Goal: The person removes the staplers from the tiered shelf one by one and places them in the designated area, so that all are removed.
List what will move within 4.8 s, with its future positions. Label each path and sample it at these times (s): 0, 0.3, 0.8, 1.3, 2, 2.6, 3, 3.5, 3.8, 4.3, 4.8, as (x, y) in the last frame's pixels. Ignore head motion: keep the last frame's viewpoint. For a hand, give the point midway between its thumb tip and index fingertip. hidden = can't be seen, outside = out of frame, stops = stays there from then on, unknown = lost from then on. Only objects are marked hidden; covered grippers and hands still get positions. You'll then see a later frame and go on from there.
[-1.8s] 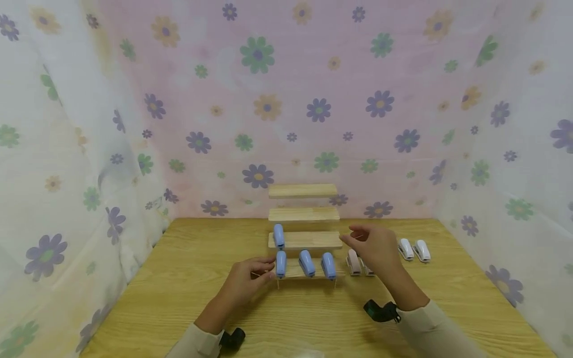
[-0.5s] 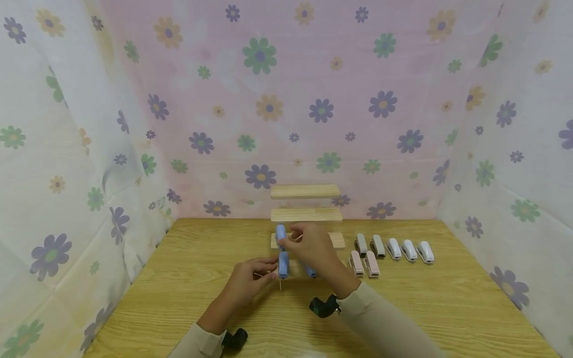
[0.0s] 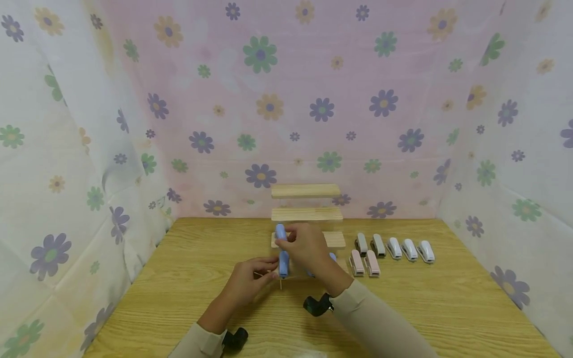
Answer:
blue mini stapler: (281, 234) (280, 234) (286, 231) (307, 232) (340, 235) (363, 243) (382, 248) (389, 255) (389, 259) stops
right hand: (283, 236) (284, 237) (290, 234) (312, 235) (347, 239) (371, 247) (389, 254) (397, 263) (397, 266) stops

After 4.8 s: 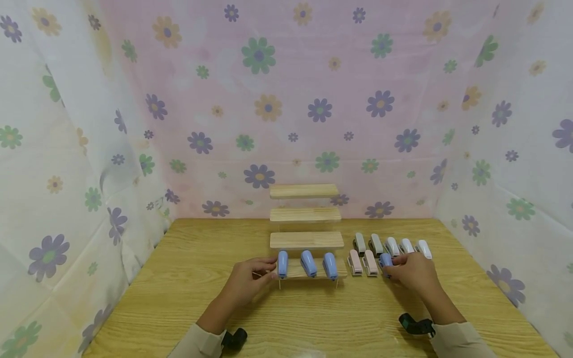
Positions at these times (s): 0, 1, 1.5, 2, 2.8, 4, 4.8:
right hand: (395, 269) (390, 258) (369, 245) (355, 238) (342, 244) (331, 260) (332, 262)

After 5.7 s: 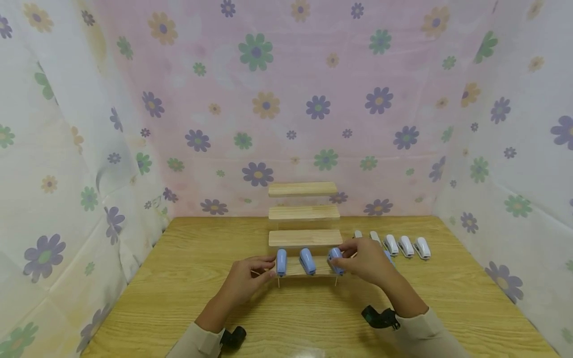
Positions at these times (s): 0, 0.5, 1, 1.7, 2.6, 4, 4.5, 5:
blue mini stapler: (336, 261) (354, 259) (367, 255) (393, 248) (404, 261) stops
right hand: (339, 256) (357, 255) (368, 250) (396, 245) (409, 258) (410, 260) (412, 254) (409, 248)

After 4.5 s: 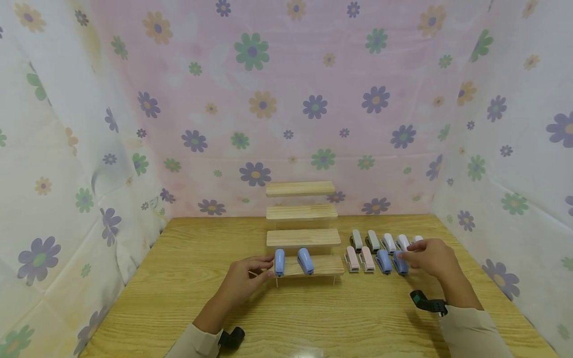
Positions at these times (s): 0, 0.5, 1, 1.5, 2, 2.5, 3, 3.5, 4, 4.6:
right hand: (409, 253) (406, 247) (382, 239) (363, 232) (340, 238) (322, 248) (311, 256) (306, 262) (309, 265) (310, 265)

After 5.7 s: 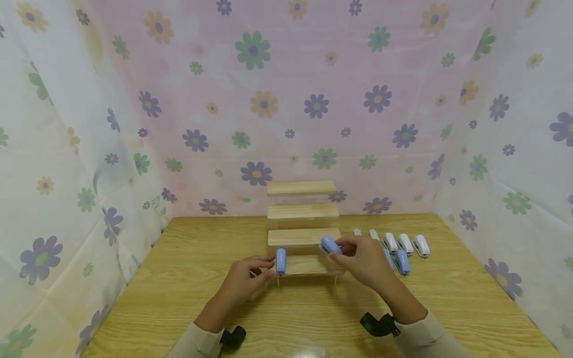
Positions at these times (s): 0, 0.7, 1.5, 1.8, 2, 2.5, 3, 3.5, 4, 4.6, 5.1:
blue mini stapler: (331, 247) (362, 242) (395, 242) (407, 243) (413, 245) (418, 252) (417, 259) (418, 261) (419, 261) stops
right hand: (338, 252) (370, 248) (403, 247) (414, 249) (421, 249) (427, 259) (427, 266) (428, 271) (428, 274) (428, 274) (423, 253)

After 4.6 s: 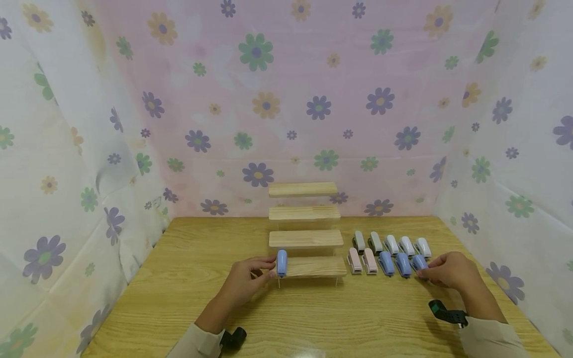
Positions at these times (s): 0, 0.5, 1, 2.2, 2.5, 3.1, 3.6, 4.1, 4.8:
blue mini stapler: (282, 263) (282, 263) (282, 263) (282, 263) (282, 263) (281, 261) (284, 259) (285, 261) (307, 255)
right hand: (430, 277) (424, 255) (396, 242) (307, 242) (292, 250) (285, 256) (288, 260) (286, 264) (311, 258)

